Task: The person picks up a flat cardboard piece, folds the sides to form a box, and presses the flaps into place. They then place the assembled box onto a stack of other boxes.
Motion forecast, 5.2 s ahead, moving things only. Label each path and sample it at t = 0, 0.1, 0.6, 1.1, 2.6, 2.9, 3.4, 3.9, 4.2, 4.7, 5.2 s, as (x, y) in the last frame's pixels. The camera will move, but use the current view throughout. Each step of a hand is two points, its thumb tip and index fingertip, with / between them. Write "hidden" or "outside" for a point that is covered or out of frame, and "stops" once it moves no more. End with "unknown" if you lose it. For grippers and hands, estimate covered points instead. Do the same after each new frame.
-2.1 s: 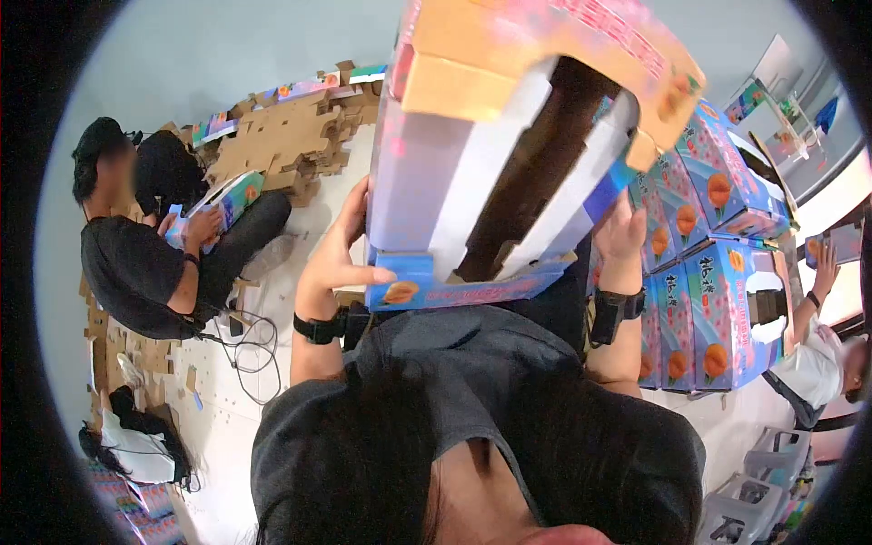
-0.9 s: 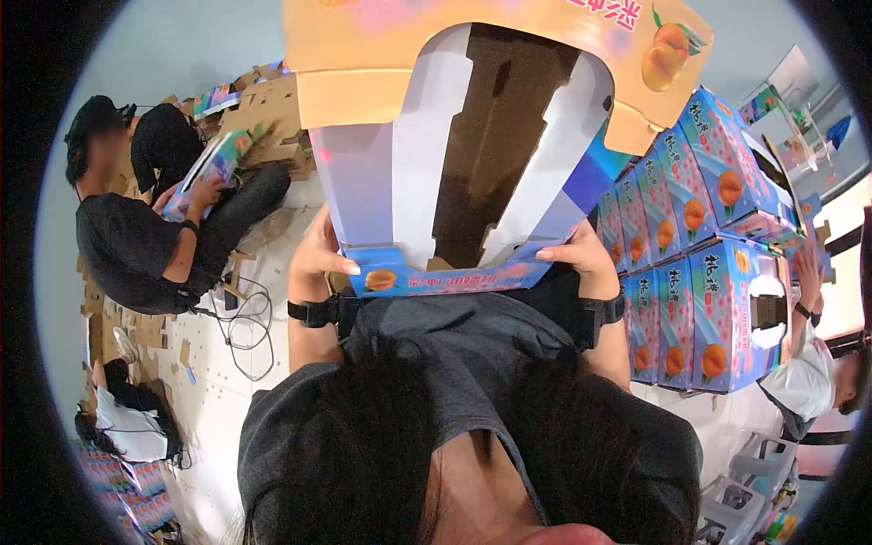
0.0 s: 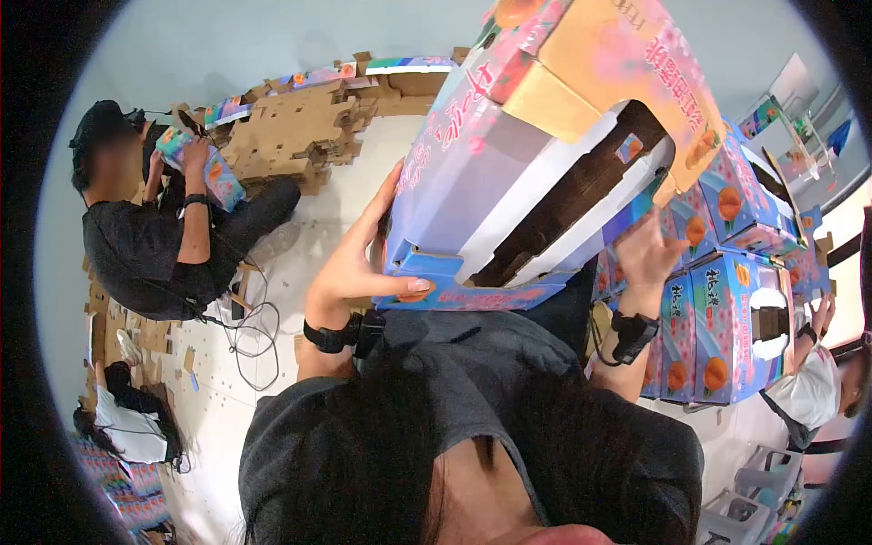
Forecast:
blue and orange peach-print box: (545, 177) (562, 182) (590, 187) (577, 192) (531, 172) (488, 175) (424, 171) (379, 170) (422, 159) (466, 158) (491, 169)
left hand: (422, 286)/(401, 168) (432, 288)/(413, 166) (443, 315)/(428, 175) (400, 304)/(362, 179) (389, 272)/(343, 126) (329, 306)/(349, 235) (262, 252)/(276, 194) (241, 234)/(259, 190) (276, 201)/(250, 174) (365, 271)/(371, 229) (372, 257)/(400, 233)
right hand: (689, 247)/(645, 188) (701, 241)/(671, 187) (697, 248)/(674, 204) (687, 244)/(667, 207) (647, 275)/(632, 220) (622, 302)/(621, 234) (538, 287)/(572, 175) (499, 286)/(526, 169) (503, 277)/(539, 187) (508, 310)/(530, 227) (570, 303)/(620, 218)

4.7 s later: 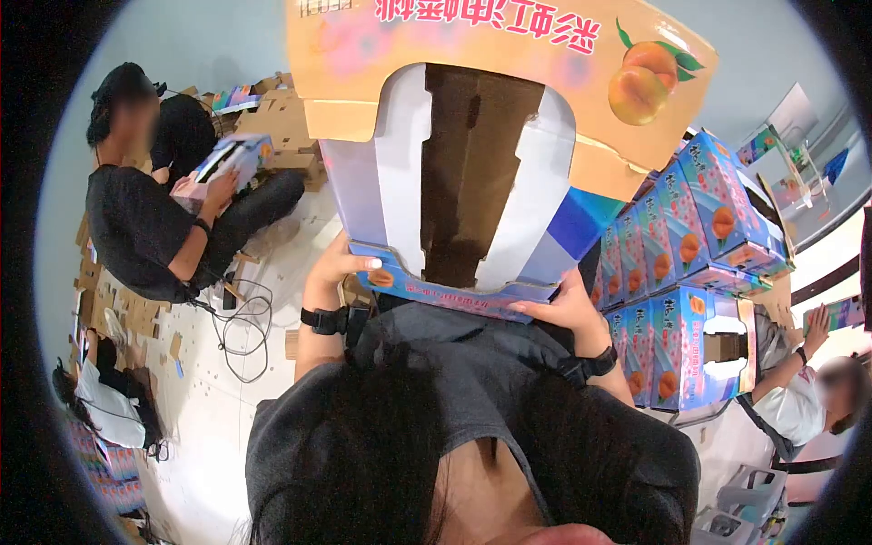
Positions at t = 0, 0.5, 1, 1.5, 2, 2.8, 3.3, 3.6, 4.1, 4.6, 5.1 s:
blue and orange peach-print box: (480, 163) (505, 175) (755, 290) (777, 366) (740, 360) (731, 345) stops
left hand: (377, 263)/(382, 223) (387, 249)/(411, 230) (435, 241)/(484, 228) (309, 205)/(368, 190) (327, 208)/(388, 200) (348, 213)/(396, 210) (390, 215)/(394, 210) (398, 222)/(407, 215) (417, 219)/(417, 214) (387, 154)/(387, 143) (378, 296)/(377, 262)
right hand: (513, 309)/(538, 233) (577, 303)/(624, 228) (751, 428)/(749, 404) (776, 443)/(768, 429) (751, 408)/(737, 392) (746, 393)/(739, 380) (716, 328)/(732, 314) (562, 268)/(582, 285) (559, 227)/(589, 251) (562, 225)/(592, 241) (558, 227)/(584, 239)

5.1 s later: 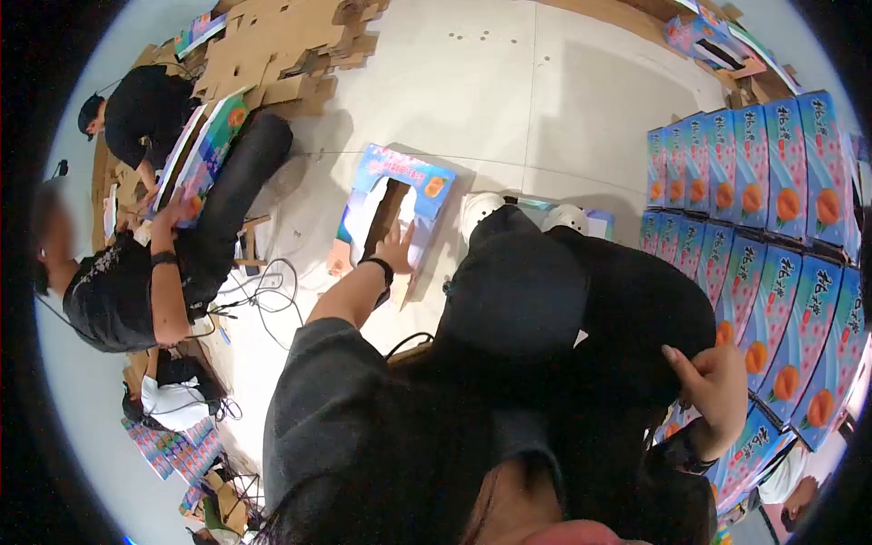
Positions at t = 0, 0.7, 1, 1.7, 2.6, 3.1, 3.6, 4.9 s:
blue and orange peach-print box: (390, 218) (397, 222) (398, 213) outside outside (714, 491) (694, 511) outside
left hand: (414, 271)/(410, 223) (422, 243)/(403, 231) (384, 205)/(379, 220) outside outside (432, 492)/(286, 474) (439, 503)/(376, 442) (489, 525)/outside
right hand: (674, 353)/(695, 389) (672, 346)/(692, 385) (675, 353)/(690, 388) (650, 540)/(743, 492) (725, 541)/(775, 500) (736, 531)/(778, 474) (724, 522)/(770, 454) unknown

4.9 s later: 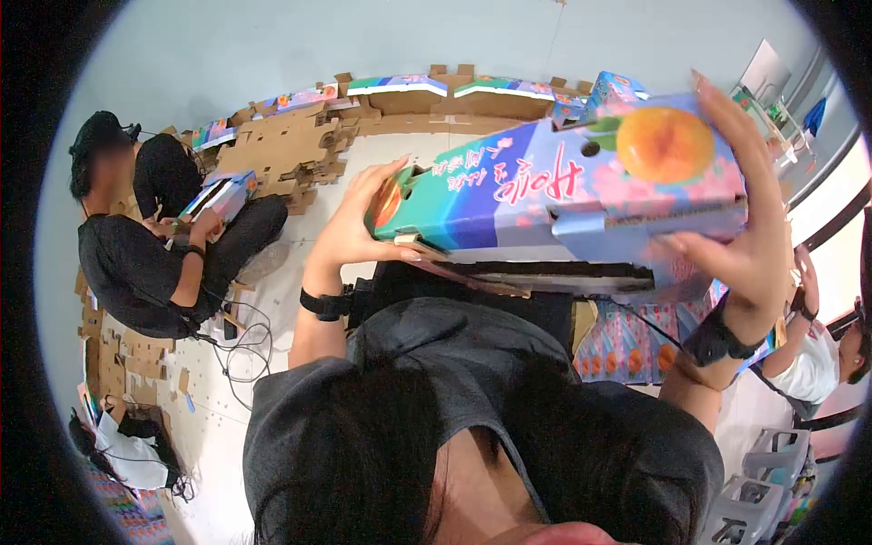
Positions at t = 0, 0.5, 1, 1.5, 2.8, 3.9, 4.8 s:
blue and orange peach-print box: (565, 198) (560, 252) (535, 268) (706, 143) (709, 171) stops
left hand: (414, 259)/(405, 161) (400, 266)/(370, 147) (394, 291)/(373, 161) (354, 218)/(348, 164) (339, 201)/(348, 197) (212, 427)/(221, 428) (317, 259)/(317, 262)
right hand: (670, 236)/(703, 92) (720, 342)/(757, 245) (668, 361)/(671, 240) (783, 242)/(811, 201) (724, 230)/(733, 197) (757, 462)/(733, 451) (704, 242)/(661, 251)

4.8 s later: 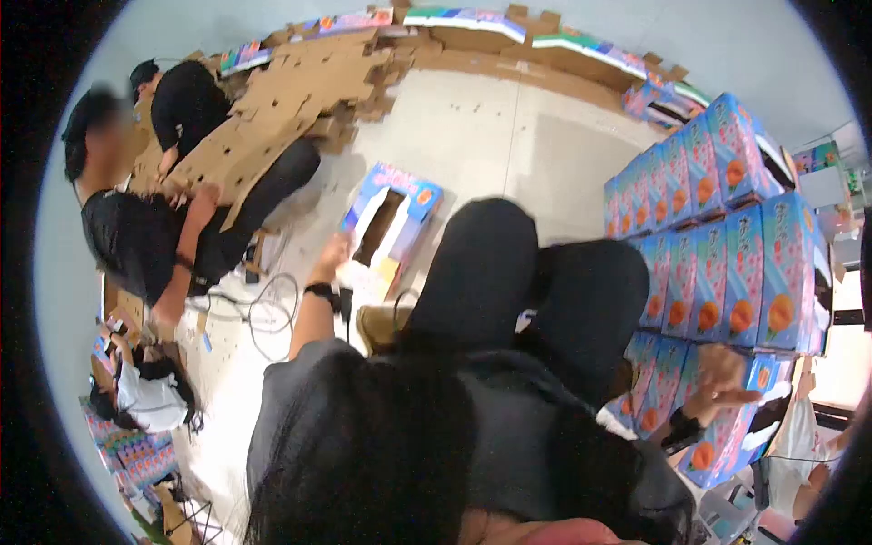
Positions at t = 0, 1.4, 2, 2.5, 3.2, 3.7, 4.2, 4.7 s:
blue and orange peach-print box: (384, 228) (405, 211) (458, 117) (510, 259) (547, 277) (577, 262) (650, 286) (673, 323)
left hand: (349, 238)/(349, 239) (425, 247)/(403, 203) (447, 246)/(428, 160) (445, 340)/(519, 321) (428, 331)/(466, 297) (492, 367)/(467, 281) (497, 414)/(507, 310) (484, 436)/(511, 355)
right hand: (757, 404)/(721, 390) (629, 311)/(611, 350) (657, 413)/(620, 381) (661, 375)/(671, 333) (647, 331)/(657, 292) (655, 359)/(664, 330) (646, 397)/(662, 363) (625, 436)/(658, 386)

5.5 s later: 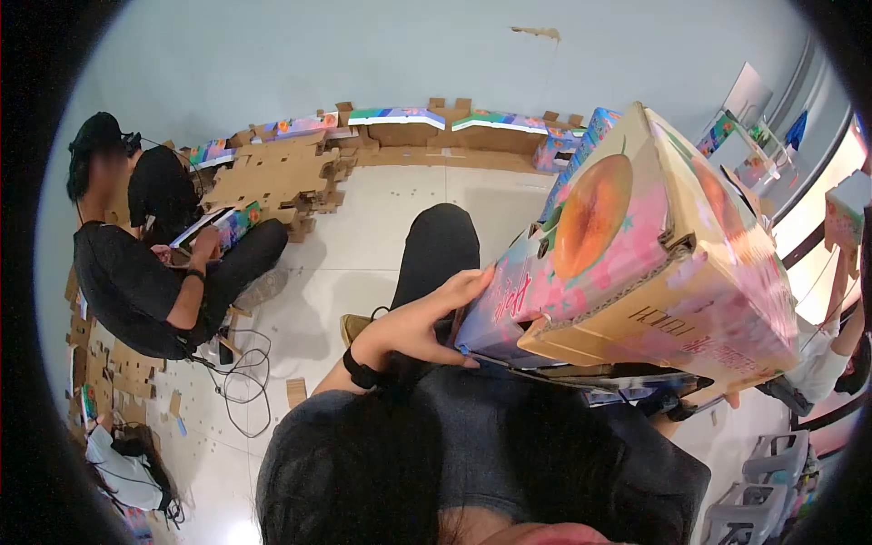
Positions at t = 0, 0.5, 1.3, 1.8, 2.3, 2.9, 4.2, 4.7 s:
blue and orange peach-print box: (627, 279) (610, 256) (604, 251) (585, 251) (554, 232) (524, 223) (556, 194) (762, 220)
left hand: (468, 370)/(496, 271) (468, 351)/(480, 253) (477, 355)/(479, 255) (464, 227)/(465, 163) (445, 175)/(462, 162) (422, 189)/(435, 173) (399, 301)/(355, 161) (356, 272)/(351, 226)
right hand: (728, 374)/(723, 337) (717, 307)/(707, 294) (697, 286)/(695, 253) (674, 281)/(684, 242) (544, 353)/(551, 329) (520, 371)/(529, 340) (539, 340)/(560, 322) (720, 310)/(773, 266)

